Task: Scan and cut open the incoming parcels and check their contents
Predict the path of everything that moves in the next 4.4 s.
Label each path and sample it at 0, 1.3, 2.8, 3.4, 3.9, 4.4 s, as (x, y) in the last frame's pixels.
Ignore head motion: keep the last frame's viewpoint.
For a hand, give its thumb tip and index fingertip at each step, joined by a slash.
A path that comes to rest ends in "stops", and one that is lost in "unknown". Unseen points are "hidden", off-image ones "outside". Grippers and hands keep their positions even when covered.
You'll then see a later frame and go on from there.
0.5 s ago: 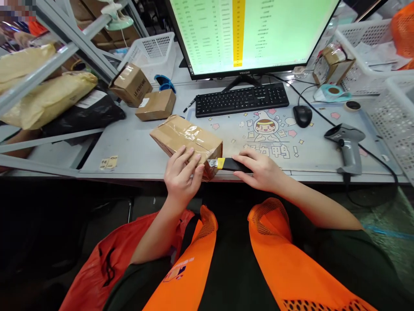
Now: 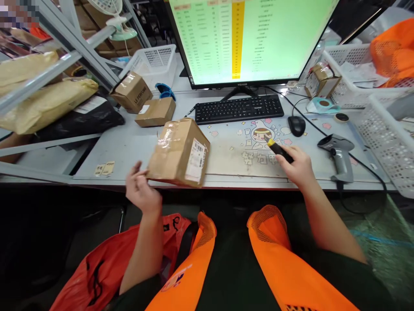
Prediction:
taped brown cardboard box: (180, 153) (190, 148) (195, 165) (194, 153) (187, 148) (190, 152)
black and yellow utility knife: (279, 150) (231, 164) (223, 154) (272, 151) (283, 155) (283, 155)
left hand: (149, 177)/(153, 169) (203, 170)/(201, 153) (230, 175)/(226, 170) (208, 177)/(204, 169) (194, 170)/(197, 162) (166, 170)/(163, 157)
right hand: (278, 154)/(277, 145) (236, 170)/(232, 158) (212, 162)/(228, 161) (260, 155)/(262, 145) (206, 164)/(198, 160) (221, 149)/(211, 145)

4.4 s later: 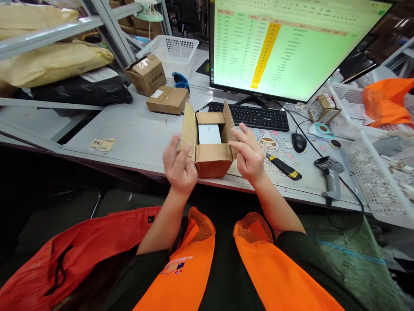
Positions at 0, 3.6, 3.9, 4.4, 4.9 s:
white and pale blue beauty product box: (210, 135) (217, 143) (205, 147) (198, 148) (199, 162)
grey barcode scanner: (331, 173) (331, 173) (336, 173) (288, 192) (311, 178)
pale blue paper strip: hidden (209, 119) (193, 120) (219, 137) (239, 150)
left hand: (186, 157)/(186, 144) (217, 168)/(209, 155) (209, 166)/(192, 153) (210, 153)/(220, 156) (195, 157)/(212, 157)
right hand: (240, 148)/(229, 143) (354, 194)/(365, 194) (322, 178)/(328, 176) (283, 207)/(269, 195) (304, 179)/(304, 180)

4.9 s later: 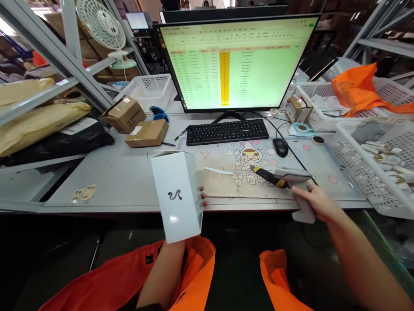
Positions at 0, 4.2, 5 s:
grey barcode scanner: (296, 186) (273, 202) (318, 172)
flat brown cardboard box with white label: (148, 133) (212, 181) (191, 184)
left hand: (172, 191)/(193, 185) (201, 209)/(196, 200) unknown
right hand: (288, 189)/(291, 189) (265, 222)/(257, 200) (279, 154)/(279, 153)

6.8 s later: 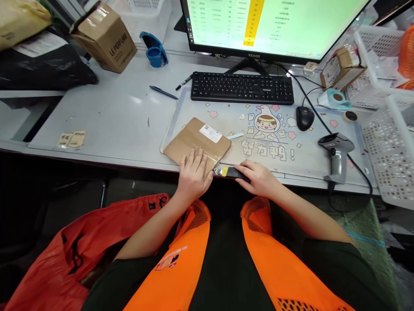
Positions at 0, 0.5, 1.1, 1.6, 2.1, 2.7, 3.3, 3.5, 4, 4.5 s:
black and yellow utility knife: (232, 172) (232, 170) (275, 129) (230, 177) (229, 176) (284, 142) (228, 178) (229, 177) (301, 143) (243, 174)
flat brown cardboard box with white label: (197, 147) (197, 146) (197, 146) (198, 148) (198, 147) (200, 152) (201, 147) (201, 147) (201, 152) (171, 146)
left hand: (211, 171)/(208, 156) (209, 171)/(209, 157) (205, 173)/(208, 159) (207, 174)/(209, 165) (208, 173)/(213, 167) (206, 176)/(212, 173) (209, 173)/(209, 176) (209, 173)/(209, 177) (196, 177)/(197, 180) (162, 168)/(165, 164)
right hand: (236, 179)/(233, 167) (237, 177)/(233, 166) (267, 142)/(267, 133) (233, 184)/(231, 171) (232, 182)/(230, 169) (272, 149)/(273, 139) (232, 186)/(231, 173) (231, 185)/(230, 172) (286, 152)/(290, 143) (248, 178)/(246, 165)

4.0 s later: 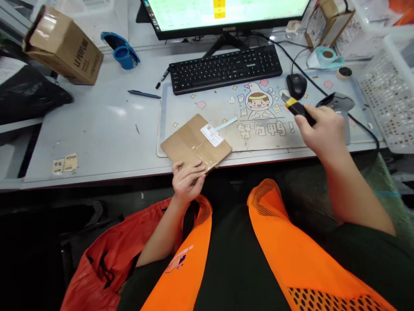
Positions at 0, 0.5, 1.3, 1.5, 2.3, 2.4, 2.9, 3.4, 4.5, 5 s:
black and yellow utility knife: (299, 110) (246, 155) (184, 161) (182, 160) (182, 155) (183, 155) (198, 143) (256, 120) (189, 146) (270, 109)
flat brown cardboard box with white label: (197, 144) (165, 146) (152, 147) (152, 146) (187, 148) (187, 148) (189, 148) (197, 149) (194, 148) (199, 148)
left hand: (198, 171)/(199, 174) (162, 170)/(164, 166) (173, 168)/(170, 164) (172, 169)/(170, 165) (193, 175)/(177, 164) (200, 176)/(185, 165) (201, 177)/(186, 167) (187, 147)/(187, 128) (188, 149)/(183, 128) (193, 149)/(184, 131)
right hand: (284, 125)/(287, 115) (251, 159)/(246, 148) (199, 164)/(193, 153) (197, 164)/(192, 153) (200, 156)/(199, 147) (200, 156)/(200, 148) (215, 138)/(219, 131) (257, 125)/(265, 114) (204, 148)/(201, 143) (270, 111)/(276, 108)

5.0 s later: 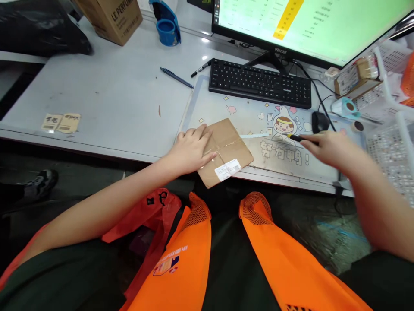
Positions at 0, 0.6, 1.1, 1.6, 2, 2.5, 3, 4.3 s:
black and yellow utility knife: (299, 138) (304, 155) stops
flat brown cardboard box with white label: (222, 153) (237, 159) (236, 159) (239, 159) (235, 166) (239, 156) (236, 163) (219, 118)
left hand: (216, 153)/(212, 132) (239, 135)/(238, 128) (248, 128)/(246, 131) (212, 100)/(211, 122) (210, 147)/(207, 136) (239, 174)/(240, 157) (209, 198)/(202, 189) (245, 140)/(236, 138)
right hand: (297, 140)/(300, 138) (254, 136)/(253, 134) (253, 125)/(250, 138) (302, 127)/(291, 143) (261, 170)/(269, 162) (277, 137)/(285, 148) (288, 144)/(277, 141) (256, 129)/(238, 115)

